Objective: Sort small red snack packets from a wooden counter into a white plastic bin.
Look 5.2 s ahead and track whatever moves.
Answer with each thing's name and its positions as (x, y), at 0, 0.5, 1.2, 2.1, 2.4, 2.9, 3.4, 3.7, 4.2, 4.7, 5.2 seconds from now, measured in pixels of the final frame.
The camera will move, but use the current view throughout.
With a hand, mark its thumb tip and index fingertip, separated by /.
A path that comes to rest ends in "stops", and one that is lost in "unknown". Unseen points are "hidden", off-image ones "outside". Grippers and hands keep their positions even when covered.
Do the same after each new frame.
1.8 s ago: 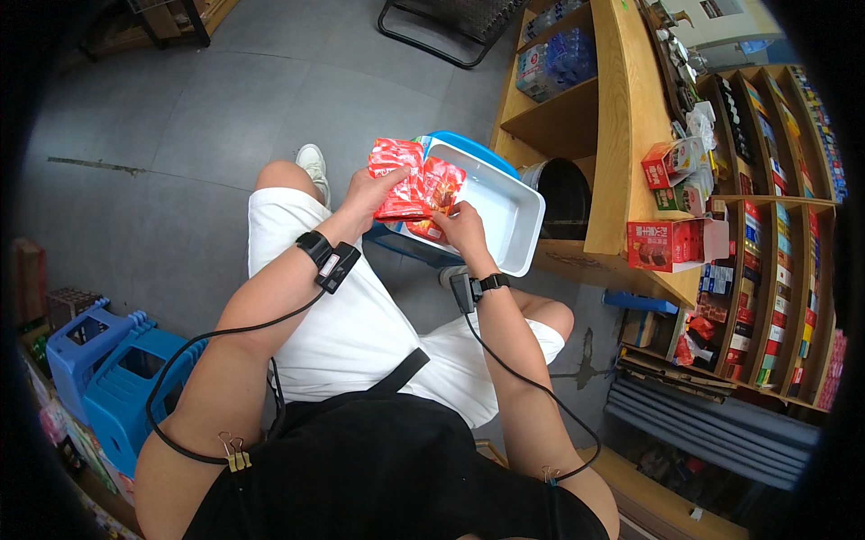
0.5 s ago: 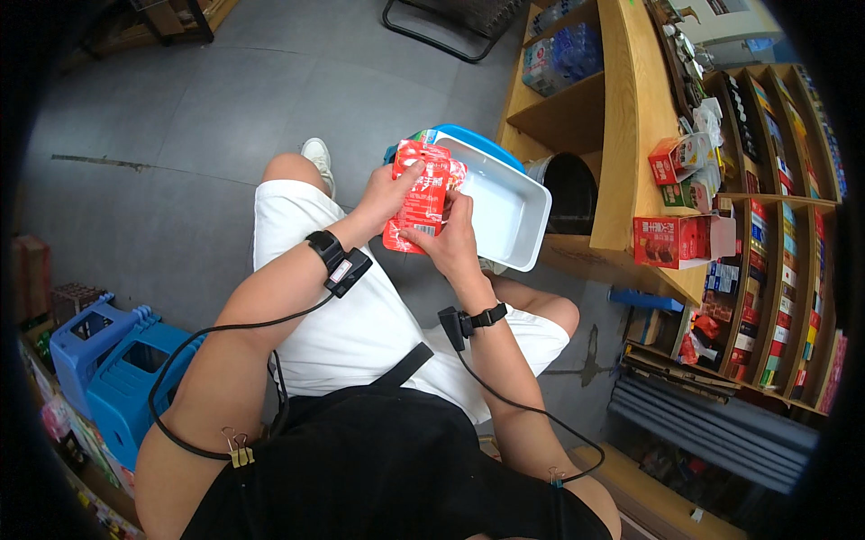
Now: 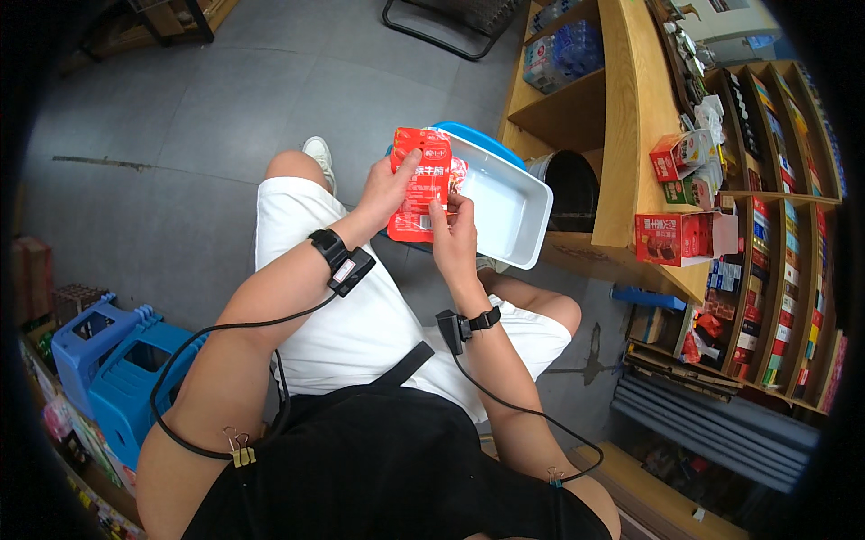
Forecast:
stack of red snack packets: (420, 185) (432, 191) (424, 174) (426, 185) (426, 183) (426, 182) (394, 152) (391, 157) (397, 162) (427, 185) (416, 184)
red snack packet: hidden hidden (442, 174) (472, 186) (477, 195) (473, 198) (477, 204) (443, 191) (441, 190) hidden hidden
red snack packet: hidden hidden hidden hidden hidden hidden hidden hidden hidden (430, 185) (451, 196)
left hand: (415, 151)/(423, 161) (421, 151)/(432, 158) (430, 169)/(450, 168) (439, 189)/(450, 177) (434, 188)/(445, 176) (430, 197)/(448, 180) (398, 152)/(418, 140) (393, 157)/(409, 148) (401, 164)/(412, 155) (432, 192)/(442, 174) (434, 197)/(442, 177)
right hand: (426, 207)/(447, 196) (432, 213)/(444, 197) (422, 216)/(433, 198) (457, 202)/(474, 206) (464, 209)/(485, 205) (481, 210)/(478, 206) (492, 209)/(480, 210) (454, 196)/(454, 205) (441, 205)/(460, 205) (467, 202)/(464, 204) (459, 206)/(463, 216)

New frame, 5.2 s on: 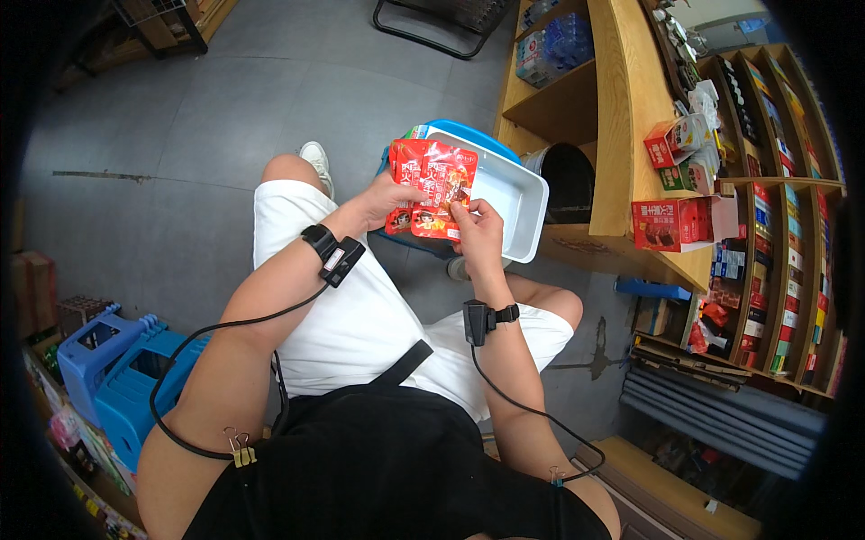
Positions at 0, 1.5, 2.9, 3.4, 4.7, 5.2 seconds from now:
stack of red snack packets: (409, 182) (387, 158) (401, 168) (413, 185) (420, 170) (388, 166)
red snack packet: (445, 192) (484, 203) (435, 187) stops
red snack packet: hidden hidden hidden (444, 192) (438, 217) (474, 207)
left hand: (428, 194)/(435, 174) (383, 151)/(395, 144) (404, 161)/(410, 156) (433, 189)/(435, 178) (431, 187)/(433, 179) (385, 152)/(391, 151)
right hand: (453, 202)/(457, 212) (499, 208)/(493, 211) (452, 202)/(466, 198) (455, 206)/(449, 209) (447, 220)/(444, 220) (484, 211)/(479, 210)

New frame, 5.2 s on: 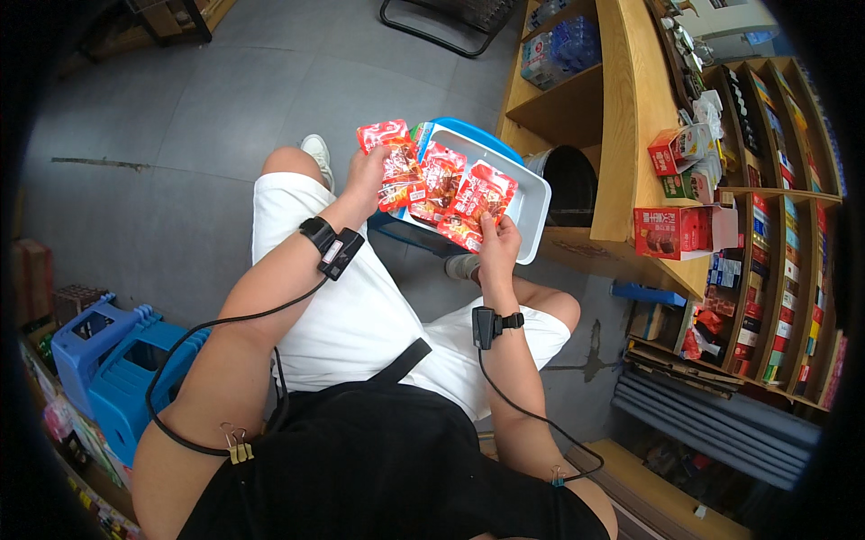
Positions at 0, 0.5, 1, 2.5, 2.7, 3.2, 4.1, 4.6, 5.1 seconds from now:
stack of red snack packets: (392, 162) (400, 174) (402, 173) (433, 201) (435, 209) (438, 214) (454, 183) (440, 183) (440, 188)
red snack packet: (477, 207) (447, 185) (444, 182) (448, 152) (448, 152) (448, 152) (448, 152) hidden hidden
left hand: (389, 148)/(395, 148) (394, 154)/(401, 157) (396, 155)/(403, 155) (434, 178)/(435, 182) (439, 185)/(440, 189) (438, 188)/(439, 189) (409, 160)/(414, 169) (408, 163)/(411, 170) (402, 165)/(405, 171)
right hand: (486, 212)/(481, 210) (462, 185)/(456, 191) (447, 196)/(463, 193) (449, 215)/(447, 214) (445, 212)/(441, 210) (450, 213)/(443, 207) (469, 181)/(463, 185) (446, 195)/(468, 187) (468, 204)/(477, 201)

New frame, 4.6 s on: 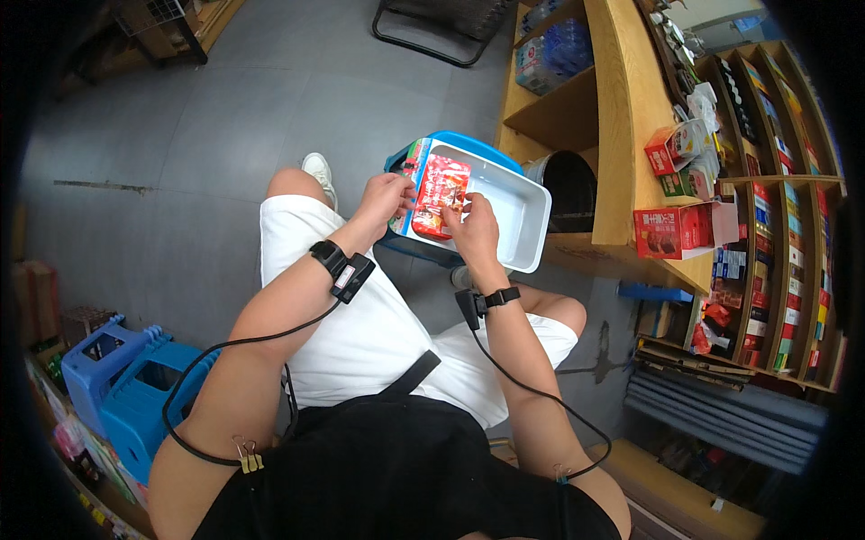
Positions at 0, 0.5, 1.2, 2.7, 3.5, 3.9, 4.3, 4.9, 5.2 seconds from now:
bunch of red snack packets: hidden hidden (668, 215) (672, 213) (651, 211) (668, 218) (707, 224) (673, 214) (518, 227)
left hand: (408, 179)/(412, 185) (402, 181)/(405, 187) (490, 183)/(487, 177) (672, 217)/(688, 217) (658, 205)/(665, 211) (677, 207)/(684, 214) (714, 207)/(722, 215) (696, 185)/(708, 188) (570, 209)/(578, 202)
right hand: (447, 209)/(468, 199) (470, 217)/(478, 213) (485, 232)/(486, 228) (533, 231)/(525, 226) (527, 232)/(519, 228) (526, 231)/(519, 228) (526, 230)/(519, 229) (530, 229)/(522, 226) (569, 236)/(552, 212)

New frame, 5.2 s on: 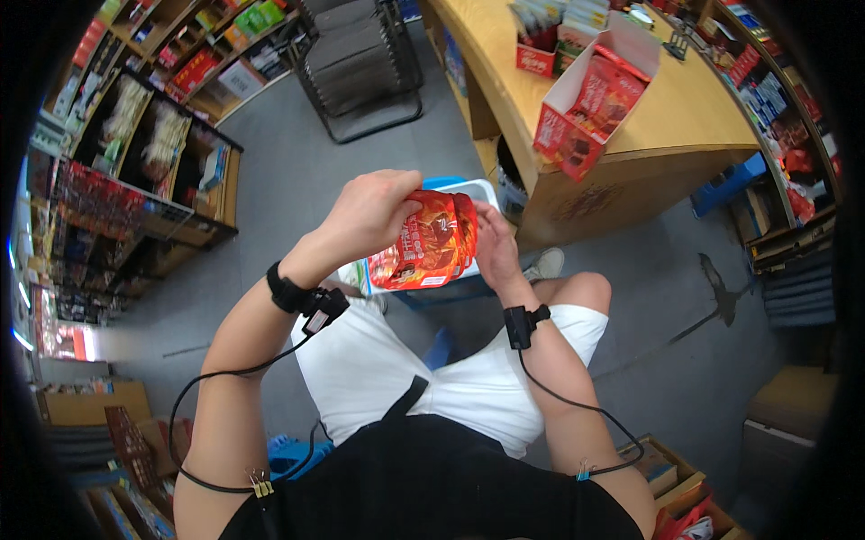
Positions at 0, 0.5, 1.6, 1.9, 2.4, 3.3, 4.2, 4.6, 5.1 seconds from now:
bunch of red snack packets: (426, 240) (419, 257) (417, 257) (407, 250) (408, 269) (411, 273) (412, 292) (390, 284) (404, 294)
red snack packet: hidden hidden hidden hidden hidden hidden (428, 253) (443, 242) (427, 256)
left hand: (412, 204)/(411, 194) (410, 225)/(407, 215) (383, 221)/(389, 230) (400, 240)/(399, 230) (383, 239)/(394, 239) (378, 248)/(400, 246) (400, 261)/(419, 262) (359, 261)/(404, 263) (386, 264)/(402, 261)
right hand: (493, 212)/(470, 202) (416, 284)/(421, 239) (409, 271)/(421, 246) (407, 273)/(430, 247) (421, 246)/(408, 257) (426, 245)/(419, 261) (438, 241)/(451, 257) (460, 224)/(463, 243) (423, 250)/(417, 253)

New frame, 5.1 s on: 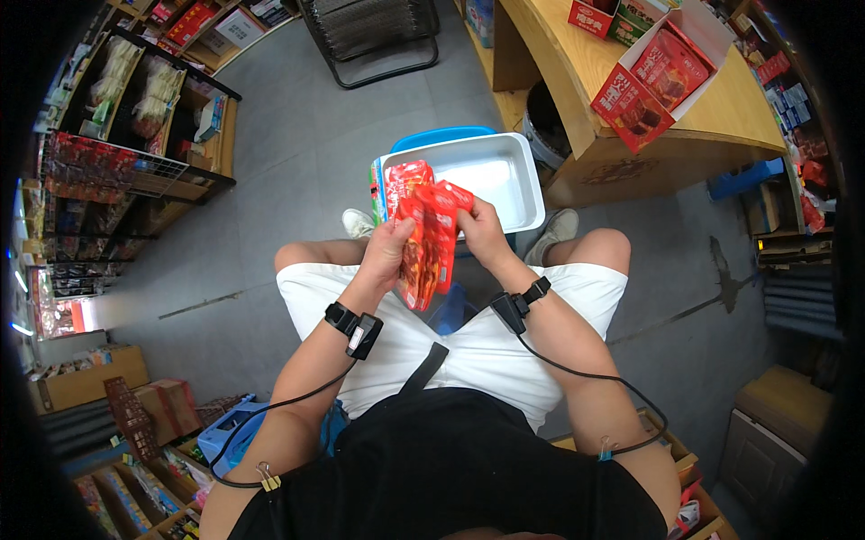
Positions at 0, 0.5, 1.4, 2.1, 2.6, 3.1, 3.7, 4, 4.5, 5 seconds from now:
bunch of red snack packets: (423, 248) (429, 251) (412, 251) (446, 253) (429, 242) (403, 228) (438, 254) (418, 239) (397, 236) (392, 239)
red snack packet: (453, 209) (455, 224) (461, 225) (461, 238) (450, 225) (429, 212) (455, 237) (443, 227) (463, 196) (459, 199)
left hand: (407, 215)/(423, 212) (419, 228)/(431, 224) (385, 218)/(424, 223) (427, 217)/(446, 217) (397, 205)/(433, 206) (374, 196)/(422, 194) (415, 218)/(435, 222) (390, 205)/(418, 204) (365, 211)/(394, 208) (358, 216)/(391, 213)
right hand: (449, 202)/(441, 205) (466, 187)/(438, 179) (475, 181)/(474, 197) (476, 176)/(457, 194) (476, 179)/(463, 200) (433, 217)/(428, 224) (460, 190)/(441, 200) (441, 211)/(443, 218) (474, 187)/(479, 191) (466, 215)/(468, 201)

